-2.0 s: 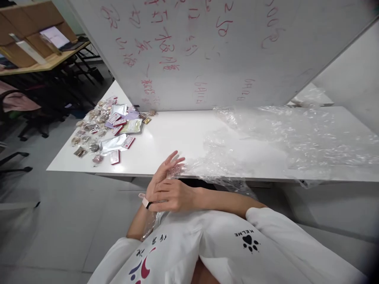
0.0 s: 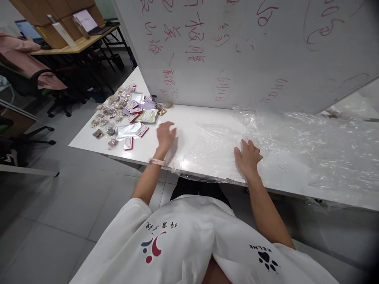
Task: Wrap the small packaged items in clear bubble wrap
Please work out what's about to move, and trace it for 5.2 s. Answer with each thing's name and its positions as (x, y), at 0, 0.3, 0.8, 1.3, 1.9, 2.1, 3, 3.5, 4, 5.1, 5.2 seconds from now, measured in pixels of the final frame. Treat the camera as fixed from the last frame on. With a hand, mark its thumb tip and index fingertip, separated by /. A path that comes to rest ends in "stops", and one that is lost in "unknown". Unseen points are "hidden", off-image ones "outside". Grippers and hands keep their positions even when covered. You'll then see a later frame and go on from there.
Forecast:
clear plastic wrap sheet: (212, 148) (212, 148) (212, 148) (212, 148) (216, 151) (218, 150) (219, 152) (213, 154) (219, 147) (203, 151) (200, 152)
red and white packets: (129, 144) (128, 143) (143, 125) (227, 168) (224, 166) (224, 166) (222, 165) (217, 168) (216, 161) (209, 161) (209, 161)
left hand: (174, 129)/(174, 126) (131, 144)/(123, 141) (146, 131)/(144, 123) (223, 169)/(228, 167) (191, 178)/(192, 179) (209, 172)/(209, 178) (222, 167)/(218, 161) (218, 169)/(215, 165) (214, 157)/(215, 157) (197, 167)/(190, 157) (187, 164)/(178, 156)
right hand: (238, 149)/(241, 142) (236, 150)/(237, 144) (236, 149)/(236, 144) (241, 148)/(241, 141) (224, 190)/(220, 184) (230, 188)/(223, 183) (228, 167)/(227, 164) (226, 168)/(222, 165) unknown

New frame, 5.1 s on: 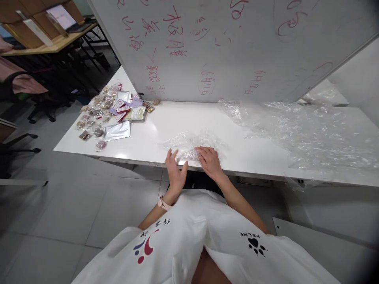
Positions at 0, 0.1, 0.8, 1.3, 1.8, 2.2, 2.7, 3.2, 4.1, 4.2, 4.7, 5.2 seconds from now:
clear plastic wrap sheet: (193, 145) (190, 146) (202, 147) (205, 138) (201, 134) (201, 138) (203, 151) (201, 146) (225, 147) (223, 146) (369, 75) hidden
red and white packets: (198, 153) (198, 153) (202, 156) (203, 154) (200, 144) (198, 149) (204, 153) (201, 146) (228, 149) (227, 148) (368, 80) hidden
left hand: (186, 159)/(180, 151) (177, 158)/(167, 151) (199, 161)/(203, 156) (193, 157)/(203, 153) (202, 144)/(198, 144) (199, 137)/(191, 128) (194, 148)/(200, 149) (197, 150)/(199, 150) (194, 150)/(197, 147) stops
right hand: (200, 155)/(194, 148) (200, 155)/(194, 149) (204, 146)/(200, 138) (205, 116)/(206, 110) (203, 150)/(200, 141) (200, 146)/(199, 146) (202, 152)/(200, 147) (198, 148)/(196, 139) (221, 156)/(216, 148) (218, 155)/(214, 148) (360, 80)/(361, 74) unknown

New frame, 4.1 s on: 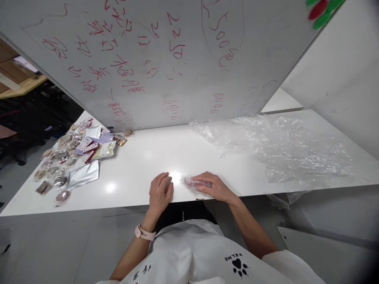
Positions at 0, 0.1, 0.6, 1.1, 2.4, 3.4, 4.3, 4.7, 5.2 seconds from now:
clear plastic wrap sheet: (194, 183) (192, 183) (304, 95) hidden hidden (268, 112) stops
red and white packets: (199, 184) (197, 184) (306, 98) hidden hidden (268, 113) stops
clear plastic wrap sheet: hidden hidden hidden hidden (180, 177) (144, 189) (152, 173) (162, 178) (158, 174)
silver foil pouch: (83, 174) (83, 174) (83, 174) (83, 174) (83, 174) (83, 174) (83, 174) (83, 174) (90, 170)
left hand: (170, 183)/(173, 179) (170, 183)/(173, 179) (169, 183)/(172, 178) (169, 183)/(173, 177) (156, 179)/(167, 175) (123, 181)/(141, 176) (159, 185)/(153, 172) (134, 164)/(138, 154) (89, 177)/(94, 165)
right hand: (197, 188)/(192, 179) (194, 188)/(189, 179) (300, 98)/(299, 91) unknown

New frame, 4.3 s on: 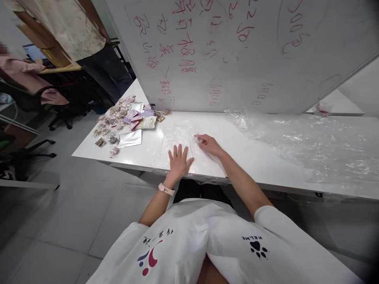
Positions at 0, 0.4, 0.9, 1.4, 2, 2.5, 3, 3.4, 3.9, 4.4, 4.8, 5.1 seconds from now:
clear plastic wrap sheet: (187, 146) (199, 150) (195, 147) (195, 147) (195, 147) (195, 147) (195, 147) (200, 154) (205, 143) (203, 144) (201, 151) (199, 152)
silver foil pouch: (130, 139) (130, 139) (134, 135) (148, 118) (143, 114) (201, 146) (199, 155) (199, 155) (203, 155) (202, 157) stops
left hand: (192, 158)/(187, 146) (176, 134)/(179, 127) (133, 140)/(136, 132) (149, 125)/(148, 117) (145, 117)/(144, 119) unknown
right hand: (203, 139)/(201, 131) (216, 126)/(215, 120) (207, 146)/(206, 140) (207, 145)/(206, 140) (207, 145)/(206, 140) (214, 142)/(210, 137) (246, 184)/(241, 189) (220, 184)/(215, 184) (233, 157)/(231, 147) (213, 160)/(208, 154) (222, 151)/(222, 146) (237, 159)/(237, 156)

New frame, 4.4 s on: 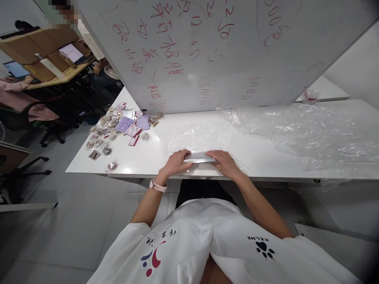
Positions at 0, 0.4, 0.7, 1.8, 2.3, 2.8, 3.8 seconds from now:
clear plastic wrap sheet: (198, 145) (197, 153) (196, 153) (184, 156) (184, 155) (194, 152) (198, 168)
silver foil pouch: (199, 158) (198, 161) (198, 160) (193, 161) (193, 160) (195, 162) (198, 175)
left hand: (193, 163)/(192, 154) (188, 155)/(186, 148) (203, 177)/(202, 158) (178, 175)/(176, 173) (171, 168)/(157, 164) (191, 162)/(187, 156) (193, 181)/(195, 172)
right hand: (210, 160)/(205, 155) (217, 151)/(217, 145) (233, 157)/(234, 153) (198, 168)/(193, 158) (196, 172)/(192, 159) (197, 171)/(192, 160) (210, 178)/(202, 172)

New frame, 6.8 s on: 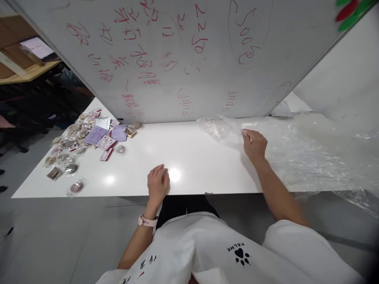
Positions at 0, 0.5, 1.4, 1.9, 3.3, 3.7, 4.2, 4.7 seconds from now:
clear plastic wrap sheet: (255, 142) (193, 164) (185, 163) (185, 163) (185, 163) (187, 163) (182, 166) (180, 167)
red and white packet: (107, 154) (107, 154) (108, 154) (103, 142) (180, 169) stops
left hand: (166, 173)/(169, 170) (163, 171)/(158, 161) (110, 159)/(103, 154) (107, 151)/(98, 146) (175, 174)/(180, 168) (177, 174)/(181, 166) stops
right hand: (241, 133)/(237, 133) (188, 188)/(185, 174) (185, 174)/(183, 164) (186, 174)/(183, 165) (221, 166)/(221, 157) (209, 169)/(217, 159) (200, 168)/(203, 170) (206, 191)/(202, 192)

